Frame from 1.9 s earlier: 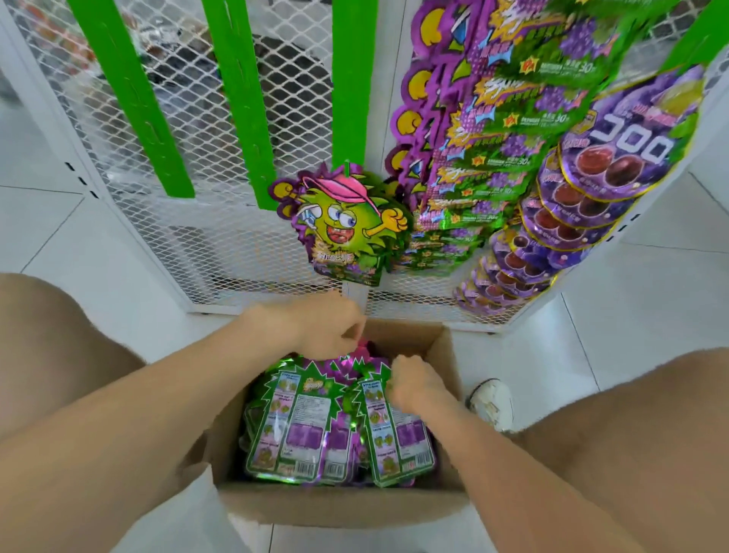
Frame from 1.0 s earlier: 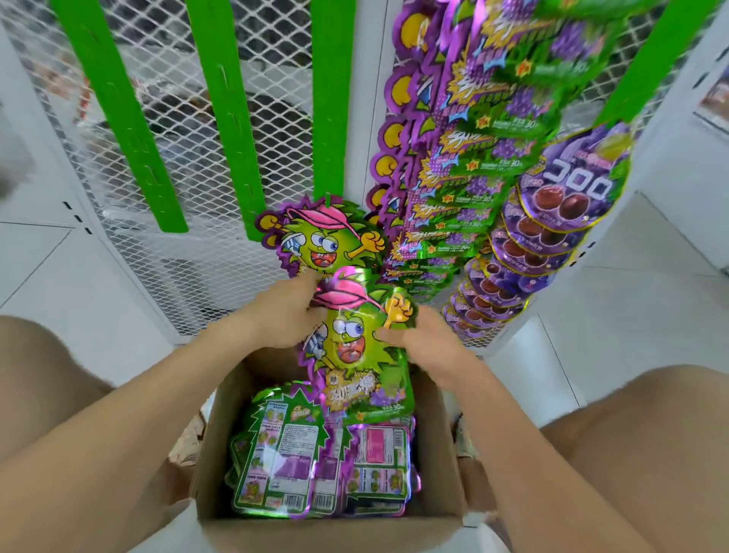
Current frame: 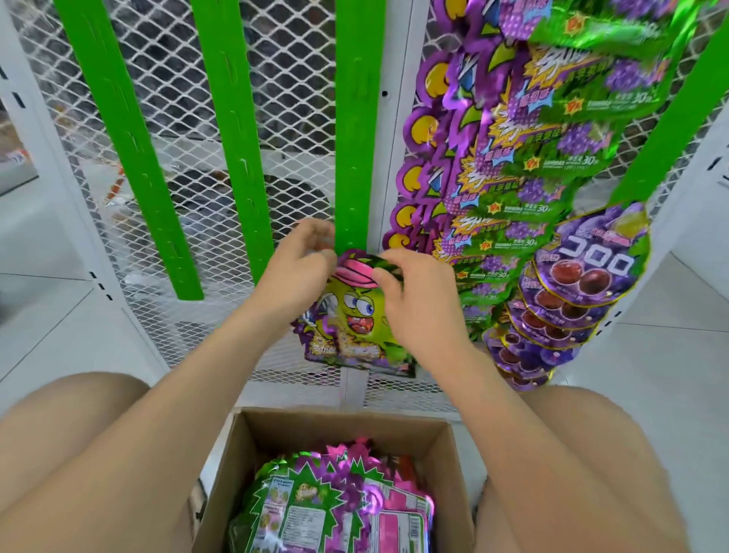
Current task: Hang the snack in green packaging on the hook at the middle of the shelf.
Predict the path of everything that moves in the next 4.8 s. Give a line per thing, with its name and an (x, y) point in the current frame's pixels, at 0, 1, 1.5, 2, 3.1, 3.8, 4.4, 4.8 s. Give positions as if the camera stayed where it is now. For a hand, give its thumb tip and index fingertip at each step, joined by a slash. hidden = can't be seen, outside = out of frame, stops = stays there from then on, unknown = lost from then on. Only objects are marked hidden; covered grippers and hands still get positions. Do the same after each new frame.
green and purple monster candy packet: (360, 314) (350, 336) (330, 316) stops
green and purple monster candy packet: (294, 513) (294, 513) (294, 513) (295, 541) (360, 423) (369, 292) (348, 291) (343, 296)
left hand: (333, 262)/(344, 240) (352, 268)/(337, 289) (357, 379)/(371, 364) (339, 436)/(342, 446) (350, 370)/(354, 372) (325, 228)/(336, 203) (343, 204)/(364, 237) (340, 201)/(332, 251)
right hand: (374, 265)/(371, 258) (368, 276)/(379, 287) (388, 379)/(391, 383) (368, 503)/(377, 508) (410, 382)/(415, 348) (385, 241)/(391, 222) (377, 205)/(391, 186) (368, 229)/(380, 222)

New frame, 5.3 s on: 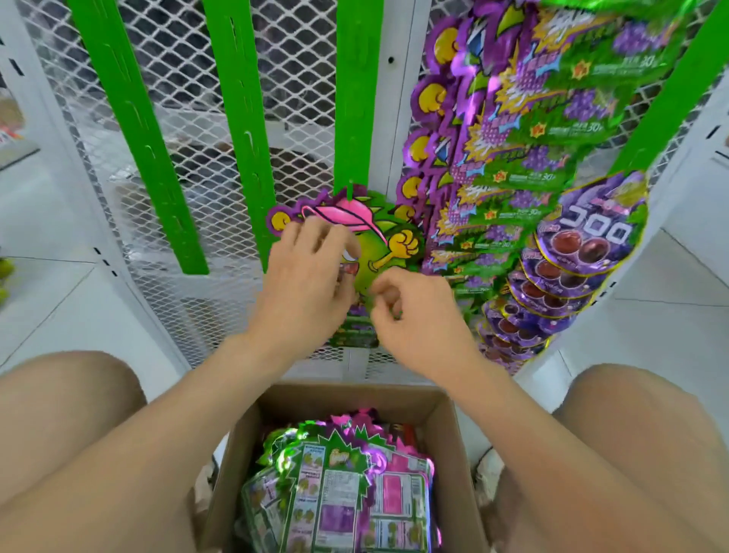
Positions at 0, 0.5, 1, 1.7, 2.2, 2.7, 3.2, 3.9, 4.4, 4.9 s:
green and purple monster candy packet: (327, 496) (327, 496) (319, 475) (350, 425) (372, 311) (362, 207) (352, 227) (362, 257) (347, 221) (347, 221)
left hand: (343, 279)/(353, 253) (325, 409)/(323, 422) (328, 395)/(311, 408) (350, 355)/(343, 358) (356, 251)/(352, 210) (335, 136)/(348, 145) (342, 134)/(370, 158) (353, 144)/(348, 194) (352, 293)/(363, 278) (331, 412)/(328, 414)
right hand: (382, 299)/(373, 297) (357, 473)/(368, 442) (339, 439)/(352, 426) (381, 349)/(381, 340) (396, 275)/(394, 259) (385, 153)/(382, 131) (377, 125)/(390, 111) (379, 168)/(391, 152) (396, 284)/(380, 281) (381, 457)/(381, 454)

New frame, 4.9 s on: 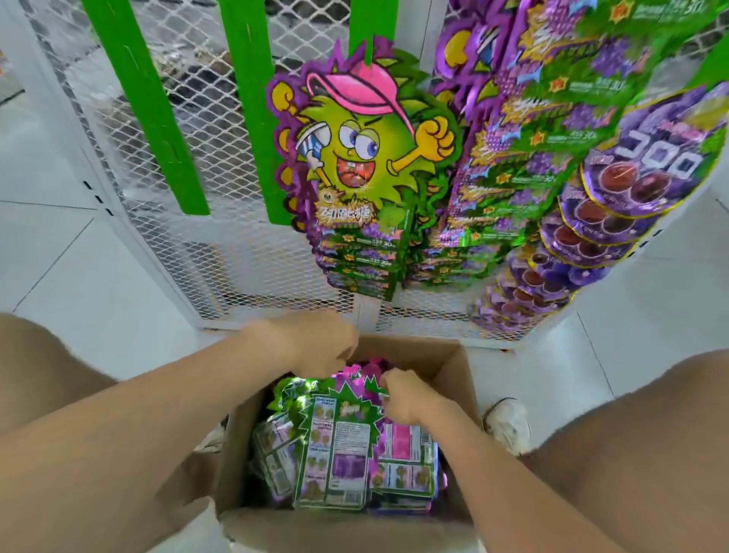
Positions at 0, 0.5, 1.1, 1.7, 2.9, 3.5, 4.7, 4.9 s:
green and purple monster candy packet: (336, 445) (328, 448) (376, 355) (401, 284) (411, 34) (431, 98) (356, 80) (356, 80)
left hand: (342, 358)/(339, 360) (326, 350)/(325, 359) (350, 296)/(349, 308) (382, 252)/(393, 252) outside outside (345, 147)/(353, 117) (354, 316)/(356, 315)
right hand: (392, 404)/(391, 401) (351, 410)/(357, 408) (418, 294)/(417, 298) (402, 238)/(407, 233) outside outside (409, 180)/(393, 171) (399, 336)/(406, 342)

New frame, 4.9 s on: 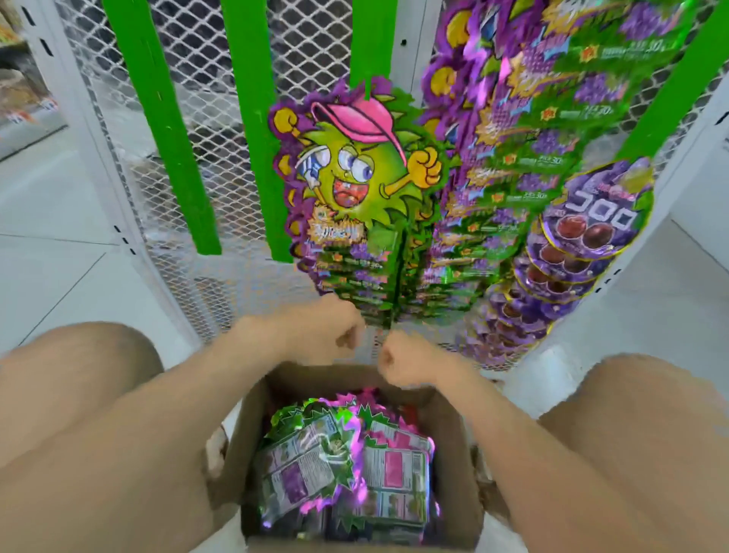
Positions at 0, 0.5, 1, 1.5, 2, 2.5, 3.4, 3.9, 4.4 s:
green and purple monster candy packet: (302, 465) (298, 459) (330, 404) (357, 332) (421, 65) (393, 96) (341, 142) stops
green and purple monster candy packet: hidden hidden (287, 473) (287, 473) (287, 473) (287, 473) (287, 473) (298, 445) (320, 417)
left hand: (349, 346)/(351, 346) (323, 376)/(319, 390) (347, 367)/(351, 352) (343, 281)/(357, 273) outside outside/(384, 19) unknown
right hand: (390, 365)/(396, 371) (338, 436)/(342, 438) (352, 335)/(349, 348) (387, 275)/(381, 279) outside outside (393, 415)/(401, 416) (323, 416)/(328, 423) (317, 385)/(322, 389)

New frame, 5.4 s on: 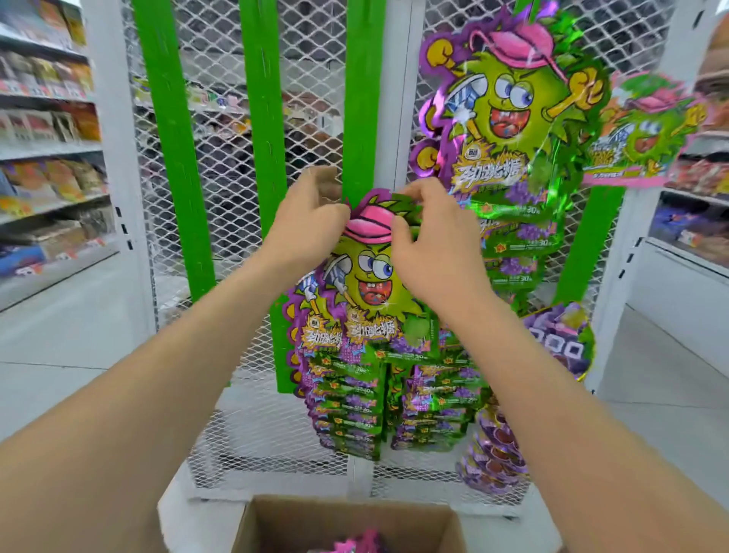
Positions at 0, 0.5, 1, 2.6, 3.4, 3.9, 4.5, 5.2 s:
green and purple monster candy packet: (376, 274) (381, 252) (377, 280) (350, 333) stops
green and purple monster candy packet: hidden hidden hidden outside (321, 492) (373, 263) (379, 221) (363, 231)
left hand: (342, 217)/(340, 178) (357, 160)/(361, 181) (362, 190)/(369, 205) (273, 506)/(270, 519) (307, 465)/(311, 453) (333, 197)/(332, 162) (361, 141)/(372, 157) (339, 358)/(349, 349)
right hand: (397, 219)/(400, 197) (379, 159)/(382, 147) (384, 189)/(388, 177) (304, 549)/outside (335, 451)/(340, 447) (393, 198)/(406, 175) (388, 116)/(395, 108) (363, 372)/(359, 373)

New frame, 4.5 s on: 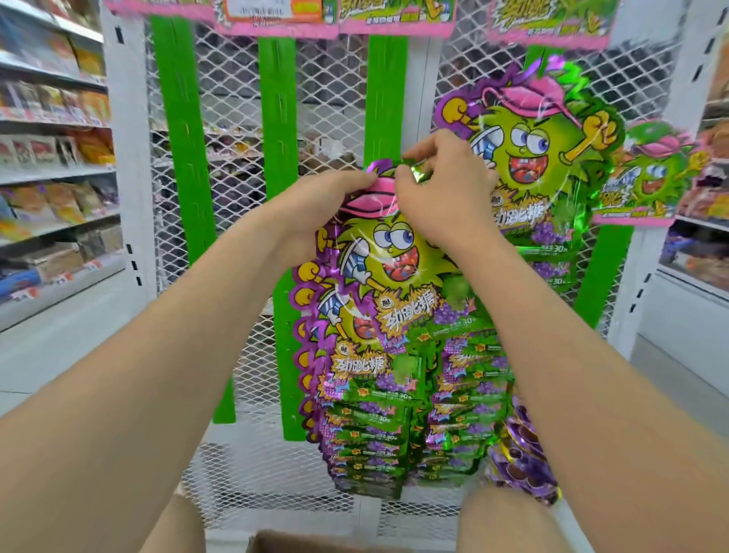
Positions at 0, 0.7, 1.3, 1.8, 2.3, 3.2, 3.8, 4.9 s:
green and purple monster candy packet: (390, 257) (362, 286) stops
pink-edged monster candy packet: outside outside outside outside outside (341, 517) (286, 529) (303, 546)
green plastic hanging strip: (281, 188) (281, 188) (281, 188) (281, 188) (281, 188) (285, 307) (270, 335) (292, 339)
left hand: (376, 185)/(385, 199) (353, 399)/(363, 390) outside (366, 545)/outside (322, 524)/(316, 526) (306, 390)/(283, 398) (290, 448)/(270, 463) (294, 452)/(289, 469)
right hand: (404, 161)/(410, 154) (377, 415)/(372, 415) outside outside (356, 515)/(367, 503) (343, 468)/(340, 460) (299, 470)/(312, 486) (308, 469)/(323, 489)

